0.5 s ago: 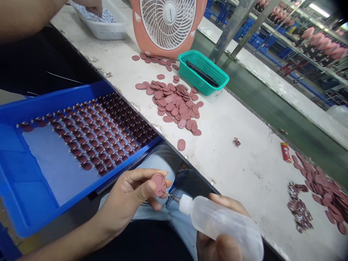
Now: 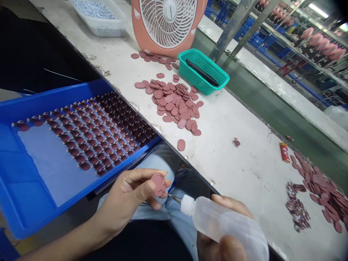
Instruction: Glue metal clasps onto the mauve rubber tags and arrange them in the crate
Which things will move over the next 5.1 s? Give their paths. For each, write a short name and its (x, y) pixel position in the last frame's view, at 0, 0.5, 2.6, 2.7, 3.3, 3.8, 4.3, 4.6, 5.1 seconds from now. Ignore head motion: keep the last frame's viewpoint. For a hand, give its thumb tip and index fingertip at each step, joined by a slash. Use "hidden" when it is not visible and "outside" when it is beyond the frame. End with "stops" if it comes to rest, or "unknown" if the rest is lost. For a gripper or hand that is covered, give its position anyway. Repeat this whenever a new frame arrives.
translucent glue bottle: (228, 228) (222, 219) (219, 150) stops
mauve rubber tag: (158, 185) (158, 185) (160, 174) (167, 188) (162, 216) (163, 208) (163, 204) (161, 210) (163, 207)
metal clasp with mauve strap: (290, 138) (290, 138) outside (289, 175) (175, 215) (173, 209) (171, 209) (168, 218) (169, 225)
left hand: (160, 182)/(166, 177) (158, 182)/(165, 178) (159, 166)/(158, 176) (168, 179)/(169, 191) (163, 205)/(160, 229) (167, 195)/(165, 217) (168, 191)/(166, 212) (169, 195)/(167, 216) (170, 203)/(167, 221)
right hand: (204, 232)/(205, 201) (213, 224)/(209, 194) (313, 126)/(299, 119) (263, 173)/(264, 169) (176, 225)/(171, 220) (174, 218)/(170, 217) (174, 217)/(167, 211) (173, 223)/(163, 219) (174, 228)/(161, 222)

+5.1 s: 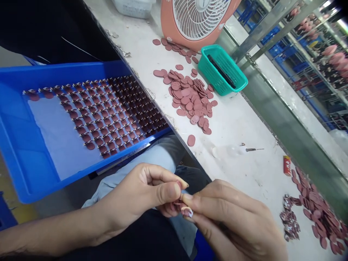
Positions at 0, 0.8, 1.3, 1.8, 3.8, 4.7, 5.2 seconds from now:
mauve rubber tag: (178, 193) (170, 183) (168, 181) (174, 162) hidden (96, 152) (96, 152)
metal clasp with mauve strap: (185, 210) (176, 192) (173, 189) (178, 168) hidden (95, 149) (95, 149)
mauve rubber tag: (191, 141) (191, 141) (191, 141) (191, 141) (191, 141) (186, 161) (181, 171)
metal clasp with mauve strap: hidden hidden hidden (263, 96) (282, 129) (255, 153) (255, 153)
left hand: (191, 190)/(181, 208) (182, 176)/(172, 200) (176, 175)/(168, 194) (160, 160)/(167, 157) unknown
right hand: (186, 214)/(179, 206) (179, 198)/(172, 190) (175, 196)/(170, 193) (179, 176)/(176, 169) (289, 126)/(295, 127) (258, 161)/(248, 158) (172, 220)/(173, 220)

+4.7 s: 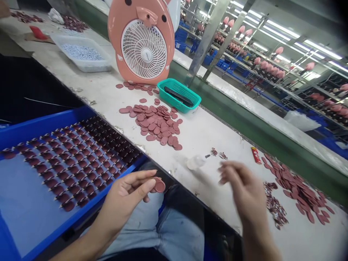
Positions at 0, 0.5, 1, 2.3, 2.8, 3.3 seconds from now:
translucent glue bottle: (195, 162) (195, 162) (197, 161) hidden (206, 238) (209, 238)
mauve rubber tag: (158, 186) (155, 198) (151, 213) (145, 205) stops
left hand: (159, 180)/(159, 174) outside (149, 220)/(156, 204) (141, 214)/(147, 194) stops
right hand: (218, 166)/(215, 164) (148, 256)/(150, 256) (190, 163)/(200, 156) unknown

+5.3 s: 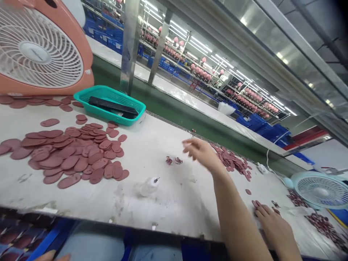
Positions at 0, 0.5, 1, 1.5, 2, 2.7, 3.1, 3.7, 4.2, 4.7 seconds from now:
metal clasp with mauve strap: (192, 131) (186, 156) (171, 215) hidden hidden hidden hidden hidden hidden hidden

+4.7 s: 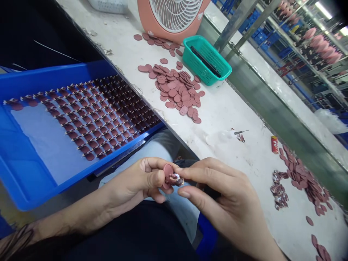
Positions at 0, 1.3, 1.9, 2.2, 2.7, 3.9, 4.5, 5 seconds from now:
mauve rubber tag: (168, 174) (166, 169) (170, 135) (148, 131) (84, 157) hidden (87, 161) hidden
metal clasp with mauve strap: (175, 179) (170, 173) (166, 141) (140, 137) (78, 157) hidden (88, 164) hidden
left hand: (169, 174)/(173, 177) (169, 170)/(170, 175) (166, 152)/(156, 147) (153, 139)/(148, 141) (77, 157)/(81, 157) (95, 158)/(94, 162) (88, 164)/(88, 166) (135, 138)/(142, 131)
right hand: (177, 189)/(173, 173) (170, 177)/(168, 178) (171, 151)/(168, 142) (150, 147)/(146, 139) (147, 161)/(144, 161) (160, 161)/(157, 161) (163, 166)/(160, 163) (219, 147)/(237, 140)

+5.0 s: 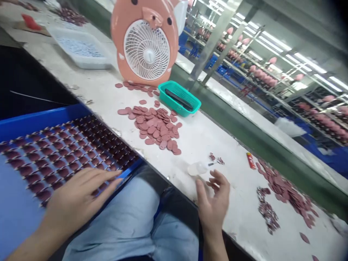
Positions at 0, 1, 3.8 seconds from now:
translucent glue bottle: (197, 170) (208, 184) (205, 239)
left hand: (114, 186)/(121, 176) (175, 159)/(170, 159) (144, 218)/(149, 199)
right hand: (200, 181)/(213, 171) (192, 186)/(195, 181) (191, 258)/(190, 219)

